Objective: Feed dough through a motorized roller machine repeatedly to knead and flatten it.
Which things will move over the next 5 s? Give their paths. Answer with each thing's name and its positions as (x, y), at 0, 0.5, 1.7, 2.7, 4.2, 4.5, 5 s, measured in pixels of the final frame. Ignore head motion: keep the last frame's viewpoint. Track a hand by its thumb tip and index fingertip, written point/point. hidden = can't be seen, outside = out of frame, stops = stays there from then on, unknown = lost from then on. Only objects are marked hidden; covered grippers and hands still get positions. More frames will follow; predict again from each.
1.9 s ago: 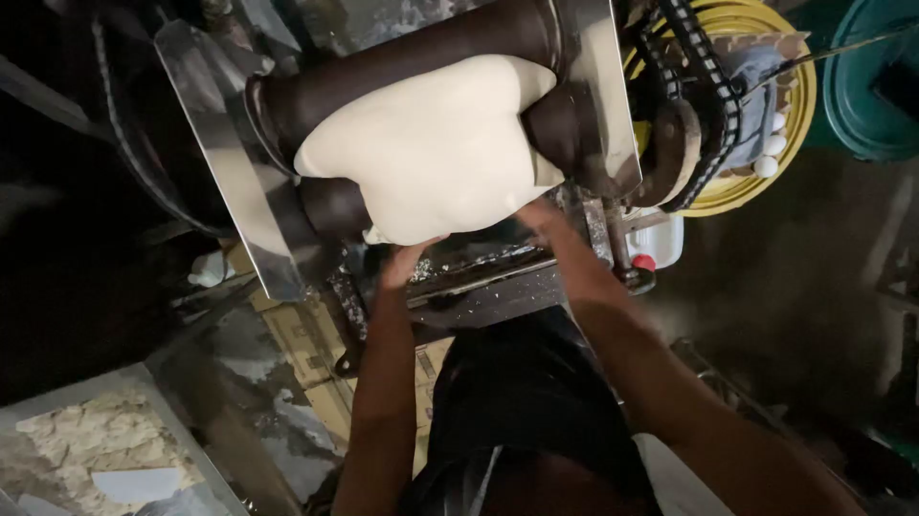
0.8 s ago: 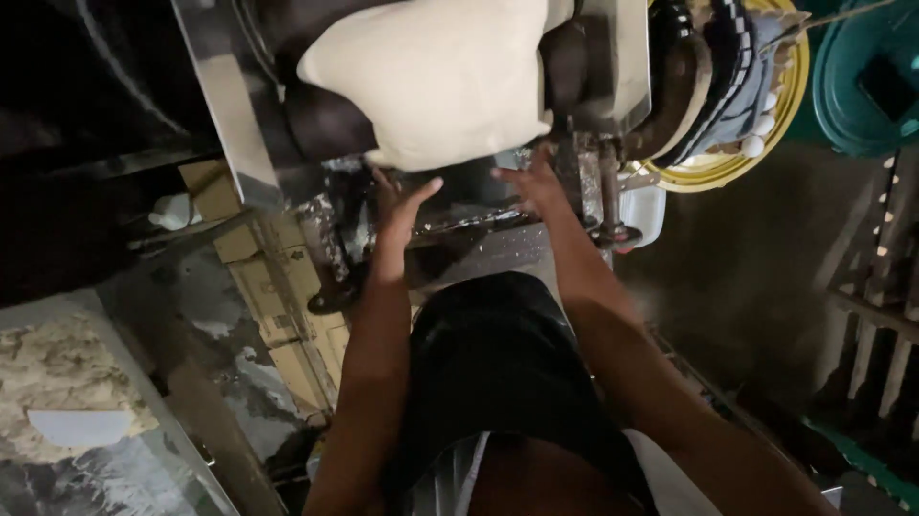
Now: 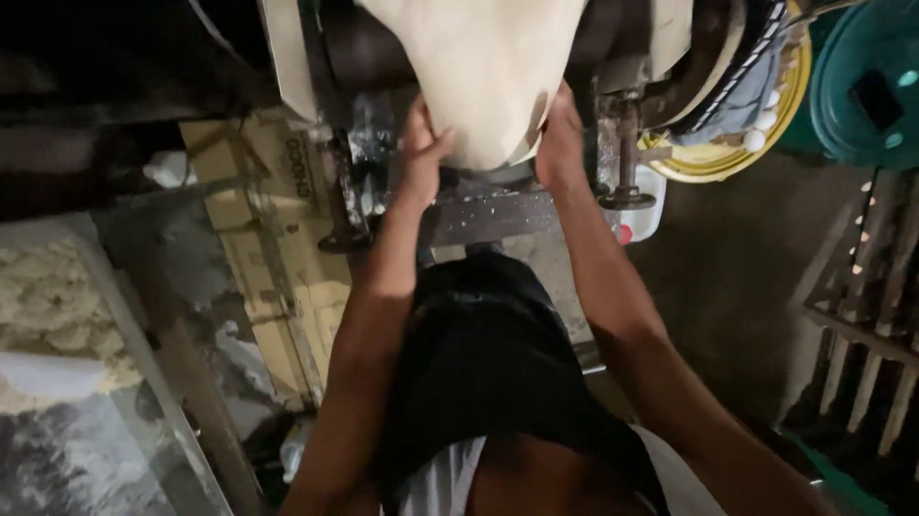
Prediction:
large pale dough: (485, 69) (464, 72) (441, 50) (441, 50) (441, 50) (430, 64) (439, 50)
left hand: (445, 124)/(435, 86) (377, 107)/(381, 100) (409, 220)/(411, 204) (287, 230)/(308, 220) (386, 132)/(378, 125) (361, 92)/(360, 79) (378, 100)/(397, 78)
right hand: (551, 94)/(546, 73) (536, 123)/(535, 110) (517, 228)/(519, 198) (615, 194)/(624, 192) (511, 147)/(499, 157) (521, 108)/(505, 100) (536, 63)/(508, 44)

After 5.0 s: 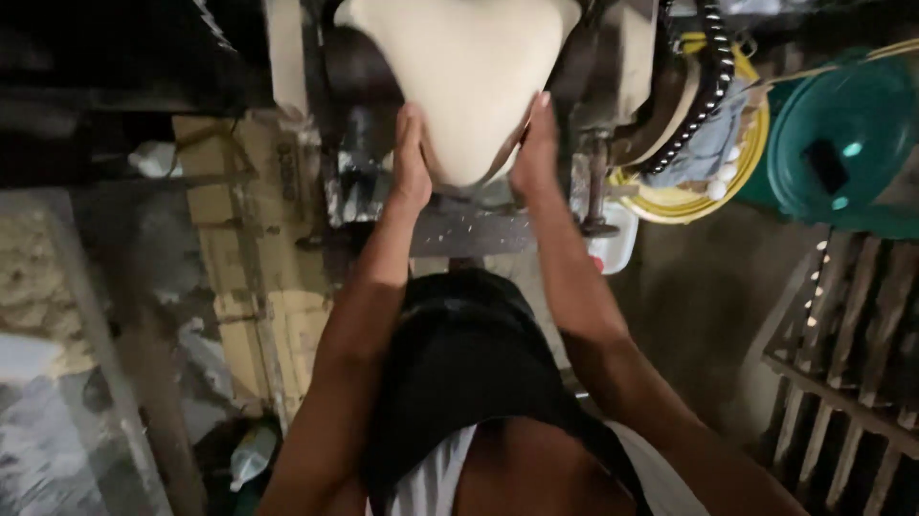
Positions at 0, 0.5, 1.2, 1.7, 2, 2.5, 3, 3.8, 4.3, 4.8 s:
large pale dough: (467, 79) (469, 51) (479, 55) (467, 67) (454, 66) (456, 80) (462, 40) (465, 11) (451, 59) (453, 49)
left hand: (399, 118)/(418, 100) (450, 156)/(419, 122) (417, 111)/(421, 92) (395, 120)/(398, 120) (417, 122)/(425, 119) (436, 162)/(439, 163) (391, 154)/(400, 161) (356, 123)/(378, 114) (375, 116)/(386, 106) (402, 94)/(416, 86)
right hand: (548, 102)/(523, 83) (490, 165)/(501, 144) (545, 125)/(534, 103) (531, 132)/(523, 126) (505, 130)/(495, 123) (532, 134)/(499, 130) (527, 162)/(519, 164) (565, 127)/(537, 115) (510, 131)/(509, 126) (516, 105)/(494, 92)

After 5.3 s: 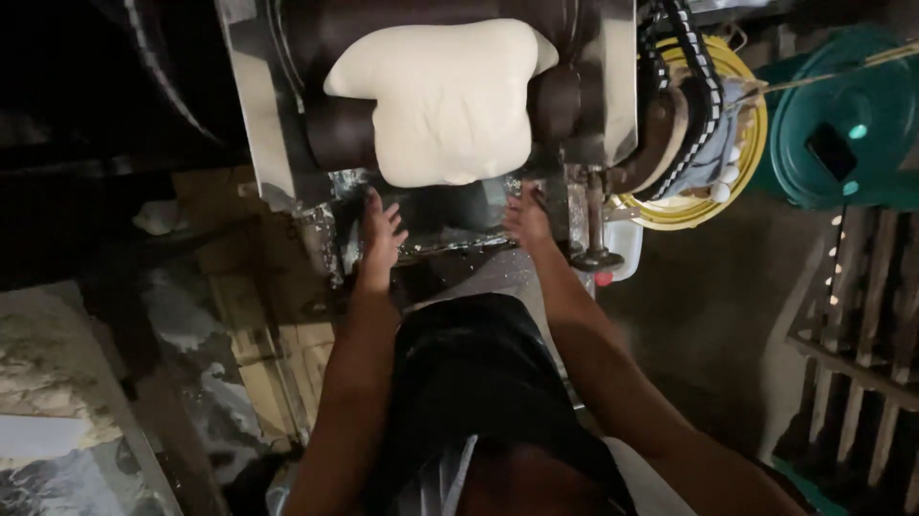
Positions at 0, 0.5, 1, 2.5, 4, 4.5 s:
left hand: (373, 192)/(378, 192) (388, 176)/(401, 163) (392, 186)/(392, 162) (420, 203)/(396, 186) (444, 192)/(433, 169) (419, 167)/(409, 153)
right hand: (529, 184)/(516, 188) (497, 159)/(481, 157) (548, 162)/(529, 144) (494, 209)/(519, 182) (475, 187)/(490, 157) (486, 176)/(490, 140)

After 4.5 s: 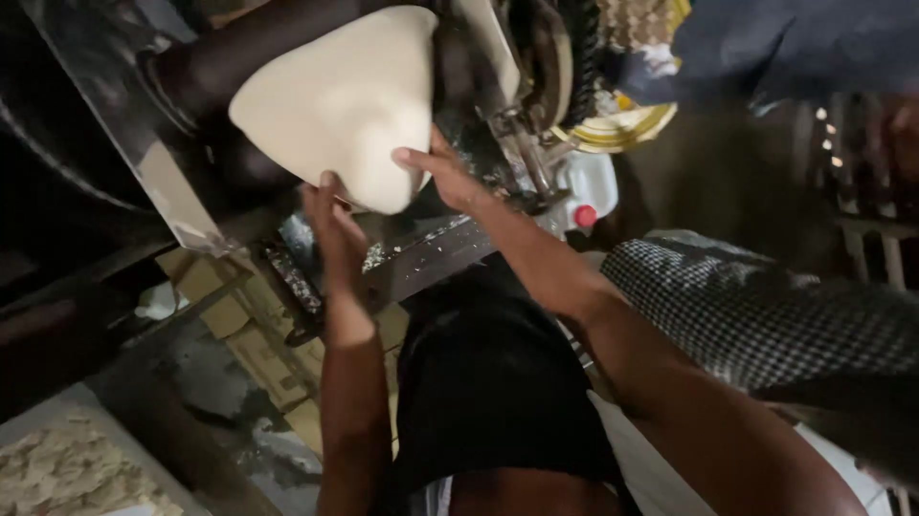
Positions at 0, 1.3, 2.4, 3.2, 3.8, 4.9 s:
left hand: (335, 174)/(327, 164) (307, 218)/(309, 203) (318, 196)/(308, 178) (381, 208)/(366, 181) (338, 236)/(339, 225) (309, 194)/(330, 171)
right hand: (403, 161)/(401, 125) (433, 173)/(441, 130) (432, 161)/(432, 125) (423, 194)/(403, 160) (466, 198)/(467, 181) (429, 173)/(422, 129)

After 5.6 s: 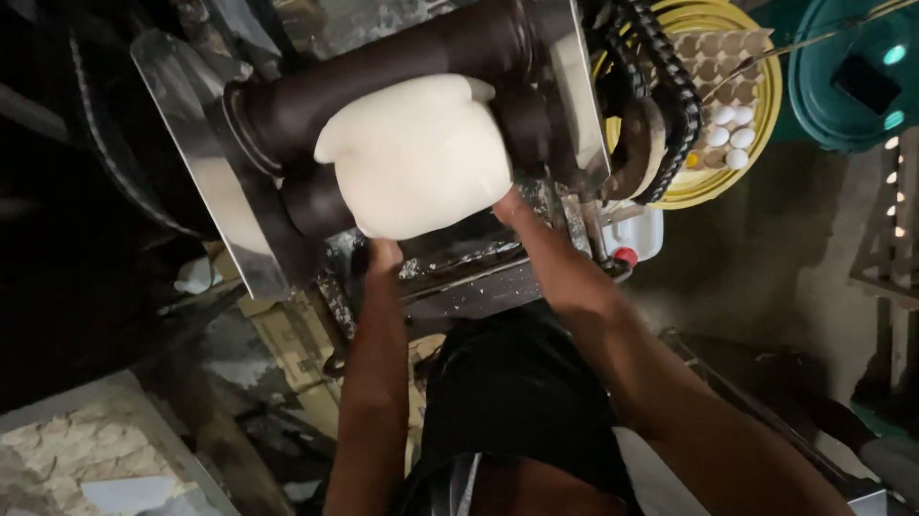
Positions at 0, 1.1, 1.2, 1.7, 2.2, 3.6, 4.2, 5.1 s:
large pale dough: (416, 155) (431, 143) (429, 136) (430, 128) (422, 130) (430, 117) (419, 132) (410, 125)
left hand: (370, 216)/(374, 197) (384, 197)/(394, 176) (382, 194)/(392, 170) (362, 218)/(380, 199) (456, 203)/(445, 183) (441, 203)/(431, 177) (373, 217)/(364, 185) (415, 198)/(394, 167)
right hand: (486, 175)/(480, 166) (500, 159)/(484, 154) (507, 155)/(486, 147) (523, 184)/(508, 153) (468, 195)/(480, 152) (473, 195)/(467, 156) (501, 199)/(505, 164) (470, 179)/(456, 162)

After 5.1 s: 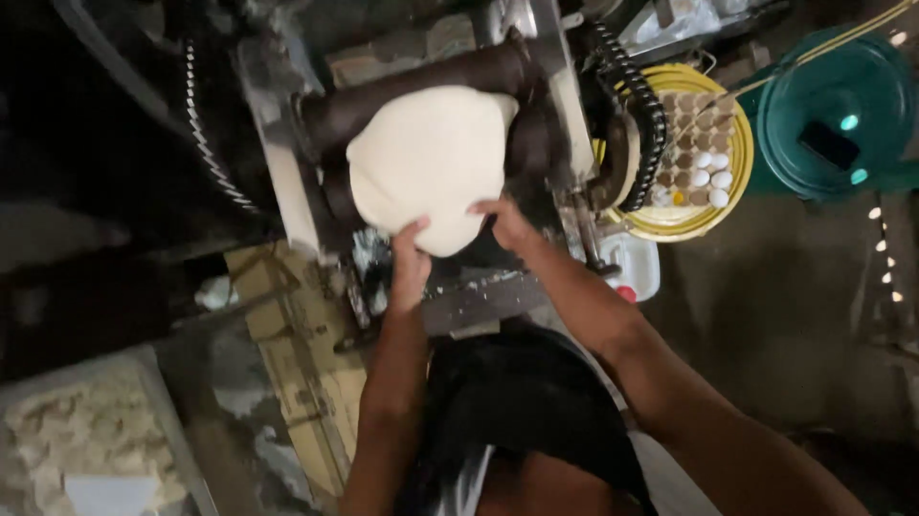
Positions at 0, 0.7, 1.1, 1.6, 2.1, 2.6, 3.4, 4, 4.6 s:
large pale dough: (431, 165) (438, 179) (440, 167) (440, 169) (438, 189) stops
left hand: (430, 224)/(414, 200) (443, 262)/(422, 246) (438, 230)/(424, 204) (408, 243)/(407, 227) (447, 250)/(440, 230) (406, 218)/(413, 205) (444, 251)/(441, 228) (403, 269)/(404, 263) (447, 250)/(437, 229)
right hand: (478, 212)/(467, 198) (497, 252)/(506, 228) (475, 229)/(468, 201) (517, 222)/(511, 200) (471, 247)/(472, 222) (490, 192)/(474, 178) (489, 238)/(482, 214) (512, 237)/(517, 220) (491, 243)/(480, 220)

